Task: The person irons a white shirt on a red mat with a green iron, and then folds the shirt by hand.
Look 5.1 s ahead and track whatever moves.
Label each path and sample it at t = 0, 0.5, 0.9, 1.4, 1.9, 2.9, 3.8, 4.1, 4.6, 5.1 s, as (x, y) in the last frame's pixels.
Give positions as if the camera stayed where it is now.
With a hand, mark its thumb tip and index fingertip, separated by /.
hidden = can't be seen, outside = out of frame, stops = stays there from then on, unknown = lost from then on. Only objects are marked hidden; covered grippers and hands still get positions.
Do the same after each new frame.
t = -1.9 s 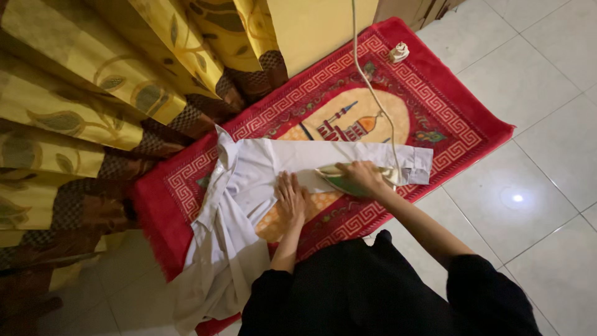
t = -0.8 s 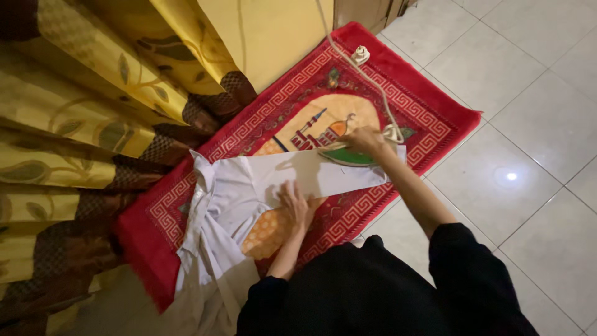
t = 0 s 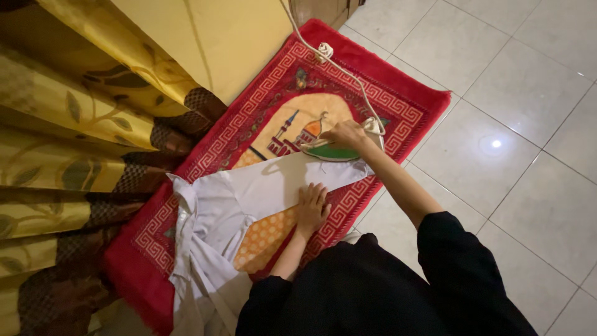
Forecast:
green iron: (340, 147) (302, 172) (329, 187) (351, 182) (300, 185) (212, 190) (212, 195) (220, 207) (219, 192) (255, 191)
left hand: (329, 205)/(325, 189) (274, 208)/(258, 204) (278, 204)/(261, 201) (300, 203)/(282, 194) (238, 205)/(219, 197) (208, 226)/(185, 224) (228, 238)/(205, 236) (227, 237)/(203, 236) (228, 235)/(206, 230) (228, 234)/(206, 228)
right hand: (330, 146)/(321, 138) (288, 174)/(283, 169) (308, 199)/(312, 187) (336, 187)/(333, 177) (282, 187)/(288, 180) (194, 191)/(200, 187) (192, 197)/(197, 191) (204, 212)/(204, 205) (199, 189)/(200, 184) (239, 188)/(241, 185)

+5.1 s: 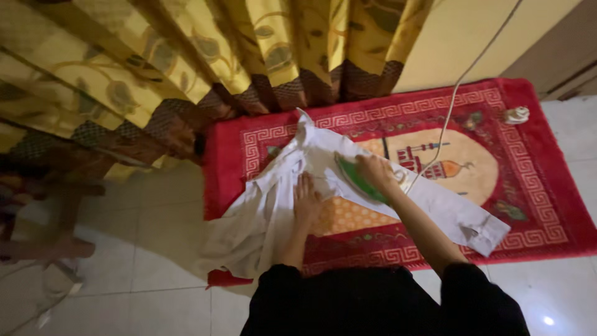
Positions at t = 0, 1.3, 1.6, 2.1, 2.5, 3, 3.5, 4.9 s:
green iron: (368, 177) (394, 174) (415, 208) (422, 195) (498, 185) (565, 200) (555, 198) (555, 198)
white shirt: (300, 191) (300, 191) (300, 191) (300, 191) (300, 191) (300, 191) (300, 191) (324, 180)
left hand: (318, 189)/(308, 171) (334, 190)/(325, 172) (334, 190)/(325, 172) (357, 199)/(352, 177) (402, 205)/(405, 183) (488, 234)/(506, 214) (479, 226)/(495, 201) (335, 150)/(343, 142)
right hand: (358, 164)/(359, 163) (382, 171)/(379, 159) (401, 209)/(396, 195) (415, 183)/(414, 176) (499, 186)/(505, 180) (564, 211)/(582, 212) (521, 201)/(553, 216) (470, 215)/(479, 215)

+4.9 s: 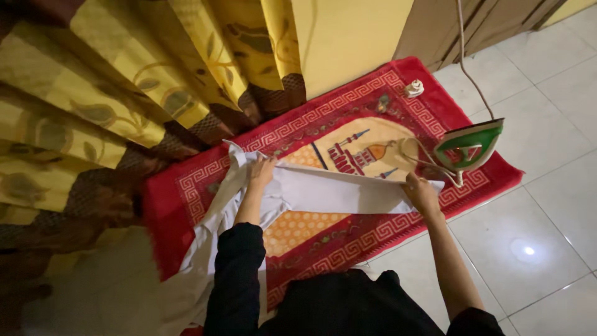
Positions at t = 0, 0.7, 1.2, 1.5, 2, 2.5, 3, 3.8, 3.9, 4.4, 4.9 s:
green iron: (467, 147) (467, 147) (467, 147) (467, 147) (467, 147) (467, 147) (467, 147) (440, 134) (418, 147) (373, 189) (386, 181)
white shirt: (271, 196) (245, 180) (245, 217) (248, 227) (250, 228) (249, 228) (253, 220) (246, 227) stops
left hand: (270, 165)/(275, 156) (200, 132)/(195, 124) (261, 230)/(259, 214) (257, 255)/(257, 237) (276, 254)/(273, 245) (349, 209)/(355, 192) (377, 191)/(383, 171) (353, 190)/(351, 168) (337, 195)/(329, 173) (337, 212)/(334, 192) (336, 209)/(333, 190)
right hand: (403, 184)/(410, 182) (373, 129)/(377, 124) (387, 167)/(386, 153) (398, 182)/(394, 175) (405, 175)/(404, 168) (384, 162)/(386, 151) (422, 156)/(423, 149) (441, 140)/(454, 141) (419, 149)/(431, 140) (368, 175)/(370, 168) (384, 164)/(384, 161)

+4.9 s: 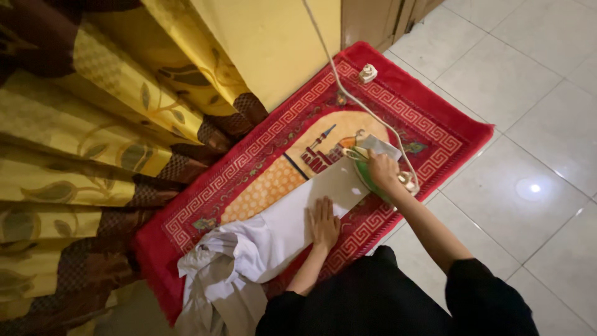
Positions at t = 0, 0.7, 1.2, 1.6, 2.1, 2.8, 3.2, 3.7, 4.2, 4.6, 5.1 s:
green iron: (378, 175) (368, 165) (365, 216) (355, 176) (385, 185) (347, 210) (333, 214) (329, 220) (303, 231) (308, 235) (288, 260)
white shirt: (252, 250) (252, 250) (252, 250) (252, 250) (252, 250) (252, 250) (252, 250) (252, 250) (252, 250) (252, 250) (247, 277)
left hand: (337, 216)/(329, 198) (338, 219)/(329, 201) (326, 242)/(312, 226) (324, 243)/(310, 227) (349, 235)/(346, 216) (307, 251)/(289, 239) (304, 258)/(285, 247) (289, 271)/(270, 264) (287, 276)/(264, 275) (272, 281)/(256, 277) (252, 300)/(246, 307)
right hand: (371, 158)/(370, 154) (358, 153)/(359, 141) (350, 210)/(353, 200) (345, 164)/(344, 156) (377, 170)/(379, 165) (326, 206)/(333, 198) (319, 212)/(322, 204) (314, 228)/(310, 215) (289, 235)/(287, 220) (292, 238)/(291, 225) (275, 279)/(264, 265)

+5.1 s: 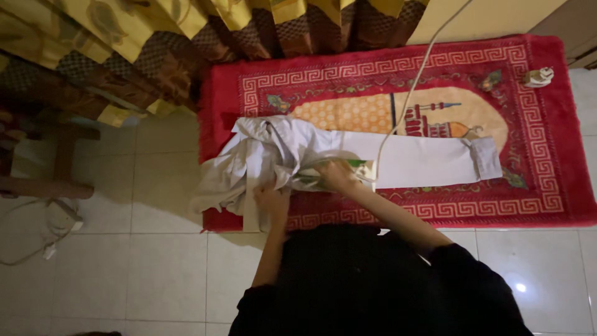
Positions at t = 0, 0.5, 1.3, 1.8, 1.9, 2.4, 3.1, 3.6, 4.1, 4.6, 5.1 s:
green iron: (338, 175) (348, 177) (340, 179) (361, 137) (361, 146) (378, 186) (370, 188) (429, 158) (445, 173) (469, 171) (526, 204)
left hand: (285, 182)/(276, 183) (284, 180)/(265, 167) (277, 174)/(264, 164) (280, 175)/(267, 164) (285, 173)/(266, 164) (314, 177)/(315, 161) (306, 182)/(308, 162) (345, 179)/(341, 160) (383, 196)/(385, 178) (404, 203)/(413, 184) (438, 207)/(452, 190)
right hand: (314, 181)/(312, 165) (325, 183)/(325, 168) (314, 184)/(317, 173) (347, 133)/(347, 128) (343, 146)/(343, 138) (358, 190)/(356, 171) (351, 188)/(351, 175) (427, 143)/(428, 133) (446, 161)/(446, 158) (475, 153)/(475, 151) (532, 195)/(538, 192)

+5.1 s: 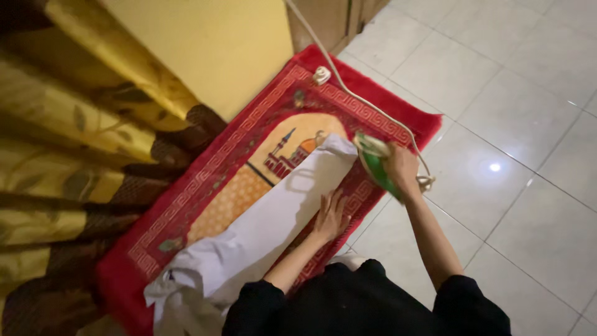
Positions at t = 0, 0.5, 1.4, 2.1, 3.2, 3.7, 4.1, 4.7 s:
green iron: (385, 166) (402, 105) (391, 130) stops
white shirt: (224, 261) (224, 261) (224, 261) (222, 289) (228, 293) outside outside outside
left hand: (348, 216)/(344, 197) (385, 171)/(383, 140) (286, 207)/(265, 191) (218, 292)/(212, 292) outside outside outside outside
right hand: (384, 156)/(386, 150) (405, 110)/(414, 107) (308, 143)/(314, 127) (214, 280)/(188, 290) (230, 239)/(228, 236) (261, 312)/(228, 292) outside (356, 244)/(359, 233)

